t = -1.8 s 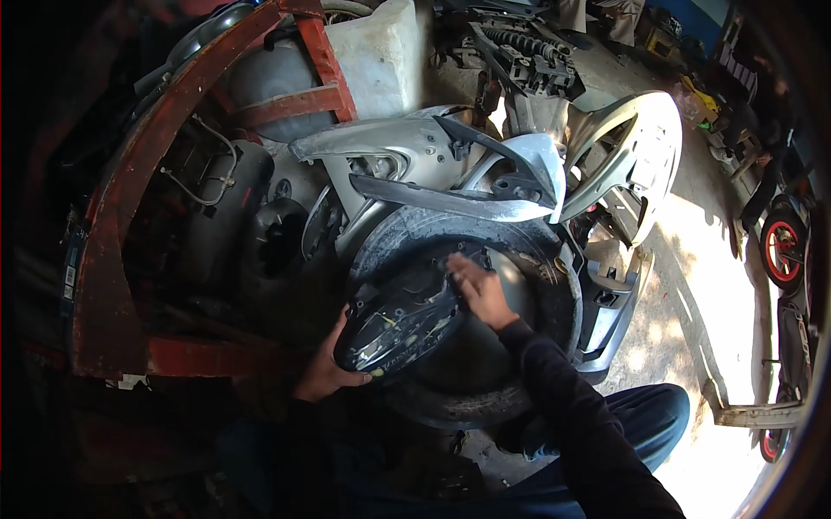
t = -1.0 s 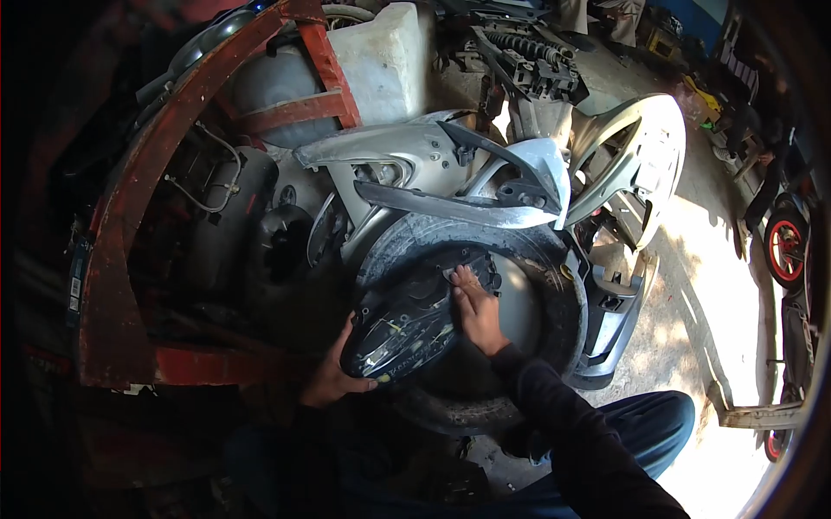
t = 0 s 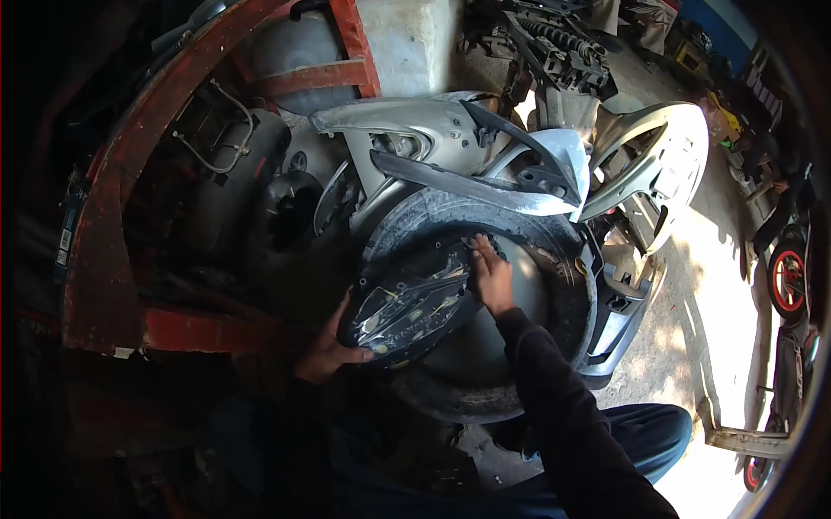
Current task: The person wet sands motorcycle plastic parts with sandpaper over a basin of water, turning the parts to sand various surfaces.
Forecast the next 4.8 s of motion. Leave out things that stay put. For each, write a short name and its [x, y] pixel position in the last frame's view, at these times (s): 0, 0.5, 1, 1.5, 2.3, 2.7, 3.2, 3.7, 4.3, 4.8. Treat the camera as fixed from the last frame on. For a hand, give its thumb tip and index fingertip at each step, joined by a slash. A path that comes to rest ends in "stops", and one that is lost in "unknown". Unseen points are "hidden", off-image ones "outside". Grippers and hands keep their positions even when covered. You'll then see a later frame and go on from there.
black plastic motorcycle cover: [415, 301] [415, 304] [417, 302] [418, 302] [425, 305] [440, 313] [449, 310] [462, 318] [469, 327] [461, 328]
small piece of sandpaper: [471, 241] [467, 247] [458, 259] [457, 253] [435, 279] [439, 298] hidden hidden hidden hidden
left hand: [369, 362]/[357, 297] [376, 361]/[358, 290] [378, 364]/[360, 289] [380, 365]/[359, 290] [399, 363]/[374, 287] [416, 374]/[390, 285] [422, 383]/[406, 292] [446, 392]/[429, 297] [458, 394]/[443, 302] [438, 402]/[427, 303]
right hand: [477, 252]/[474, 240] [470, 260]/[463, 248] [464, 276]/[461, 258] [456, 267]/[457, 249] [433, 299]/[431, 279] [449, 318]/[445, 289] [416, 374]/[401, 361] [433, 374]/[420, 361] [464, 352]/[451, 335] [432, 385]/[416, 371]

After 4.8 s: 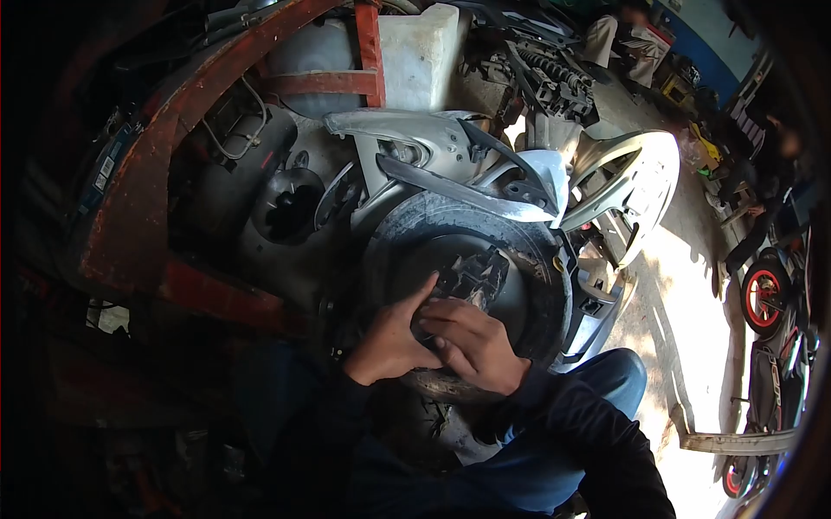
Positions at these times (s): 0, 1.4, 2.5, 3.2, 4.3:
left hand: [441, 362]/[434, 276] [440, 361]/[421, 288] [441, 358]/[425, 285] [444, 360]/[426, 285] [430, 305]/[437, 296]
right hand: [441, 339]/[428, 326] [475, 299]/[468, 290] [459, 315]/[458, 307] [471, 306]/[466, 298] [475, 283]/[468, 274]

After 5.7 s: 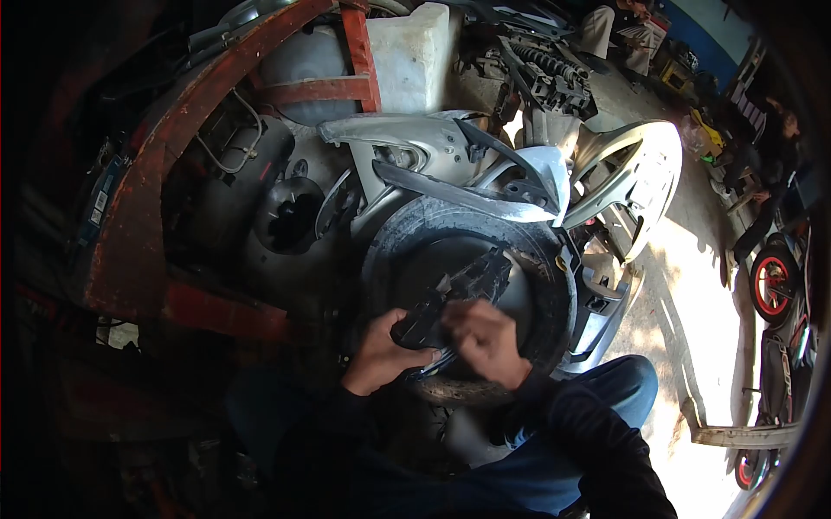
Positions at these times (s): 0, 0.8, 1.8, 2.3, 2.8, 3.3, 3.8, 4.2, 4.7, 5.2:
small piece of sandpaper: hidden [440, 318] [442, 297] [446, 296] [464, 278] [465, 275] [460, 270] [451, 279] [459, 278] [458, 267]
left hand: [438, 352]/[423, 327] [430, 352]/[419, 328] [425, 355]/[417, 330] [420, 354]/[413, 329] [419, 358]/[412, 331] [415, 355]/[408, 330] [414, 351]/[405, 325] [417, 353]/[411, 326] [415, 355]/[403, 324] [416, 350]/[401, 319]
right hand: [461, 325]/[453, 322] [454, 330]/[448, 328] [459, 304]/[453, 294] [456, 307]/[445, 296] [469, 293]/[462, 285] [467, 288]/[459, 278] [469, 280]/[460, 272] [458, 289]/[451, 282] [465, 291]/[455, 279] [462, 278]/[454, 267]

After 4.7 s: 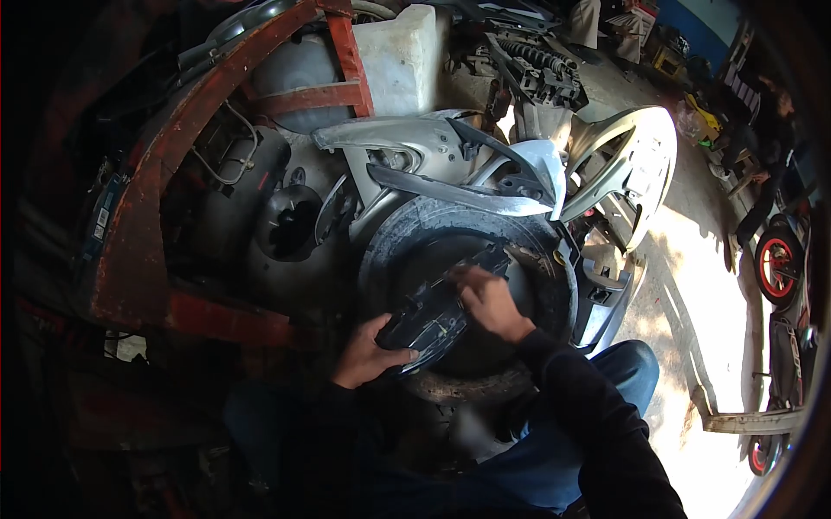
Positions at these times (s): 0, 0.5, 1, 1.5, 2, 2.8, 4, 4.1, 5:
small piece of sandpaper: [454, 275] [454, 264] [444, 284] [440, 287] [434, 285] [439, 271] [448, 290] [458, 279] [428, 299]
left hand: [414, 353]/[402, 323] [416, 349]/[400, 319] [436, 352]/[427, 331] [443, 348]/[435, 328] [437, 346]/[429, 327] [441, 346]/[432, 326] [437, 346]/[432, 326] [438, 346]/[432, 326] [419, 346]/[416, 322]
right hand: [462, 288]/[451, 277] [459, 275]/[450, 265] [452, 294]/[446, 284] [452, 307]/[446, 288] [450, 296]/[439, 283] [457, 276]/[445, 264] [465, 303]/[449, 291] [467, 299]/[456, 287] [452, 311]/[436, 297]

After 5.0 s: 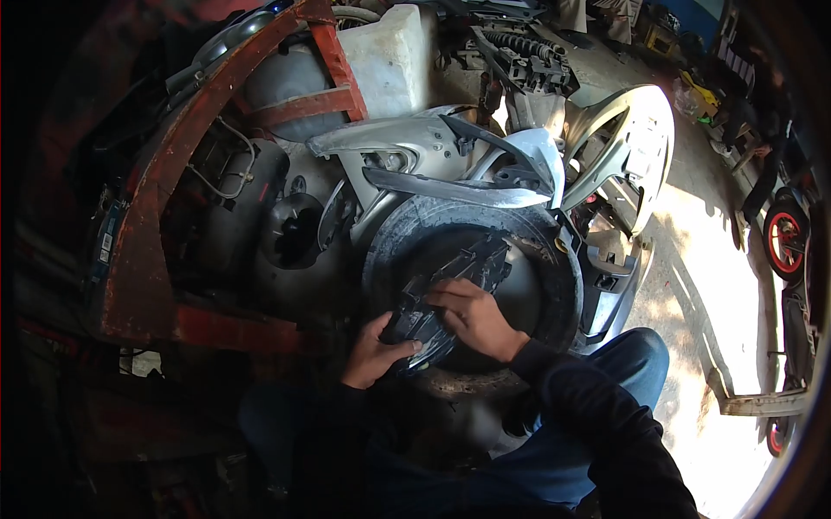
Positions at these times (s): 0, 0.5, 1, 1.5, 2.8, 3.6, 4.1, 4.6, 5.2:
small piece of sandpaper: [426, 297] [440, 285] [446, 281] [457, 284] [466, 277] [464, 285] [448, 289] [463, 283] [442, 286]
left hand: [420, 344]/[417, 321] [416, 346]/[411, 322] [408, 336]/[391, 317] [415, 338]/[410, 318] [411, 336]/[406, 319] [414, 339]/[408, 320] [412, 338]/[408, 318] [417, 335]/[413, 321] [411, 333]/[407, 316]
right hand: [451, 307]/[434, 295] [456, 307]/[443, 289] [465, 299]/[453, 282] [467, 302]/[458, 287] [478, 296]/[467, 278] [472, 304]/[461, 287] [458, 315]/[453, 293] [472, 303]/[463, 286] [453, 305]/[443, 287]

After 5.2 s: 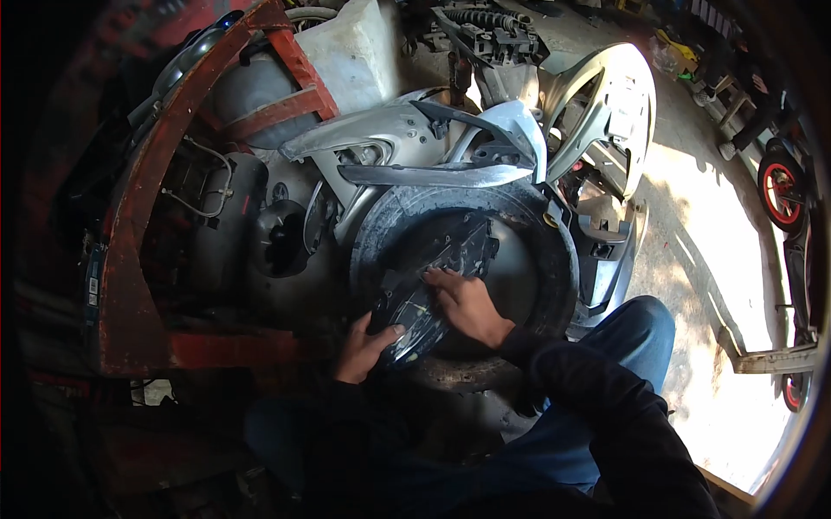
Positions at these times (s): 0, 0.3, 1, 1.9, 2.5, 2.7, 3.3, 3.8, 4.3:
black plastic motorcycle cover: [428, 289] [428, 289] [435, 293] [444, 294] [447, 291] [442, 288] [439, 286] [438, 285] [445, 293]
small piece of sandpaper: [427, 276] [429, 274] [441, 251] [443, 259] [450, 238] [458, 245] [447, 235] [435, 254] [442, 256]
left hand: [400, 329]/[396, 312] [402, 329]/[397, 312] [412, 337]/[405, 320] [430, 318]/[404, 288] [425, 283]/[412, 291] [418, 279]/[406, 286] [419, 278]/[408, 287] [419, 277]/[406, 287] [422, 285]/[411, 291]
right hand: [441, 295]/[428, 277] [450, 290]/[436, 273] [452, 272]/[440, 256] [454, 281]/[442, 263] [465, 262]/[456, 242] [469, 267]/[460, 247] [460, 258]/[451, 241] [445, 280]/[433, 262] [451, 275]/[439, 256]

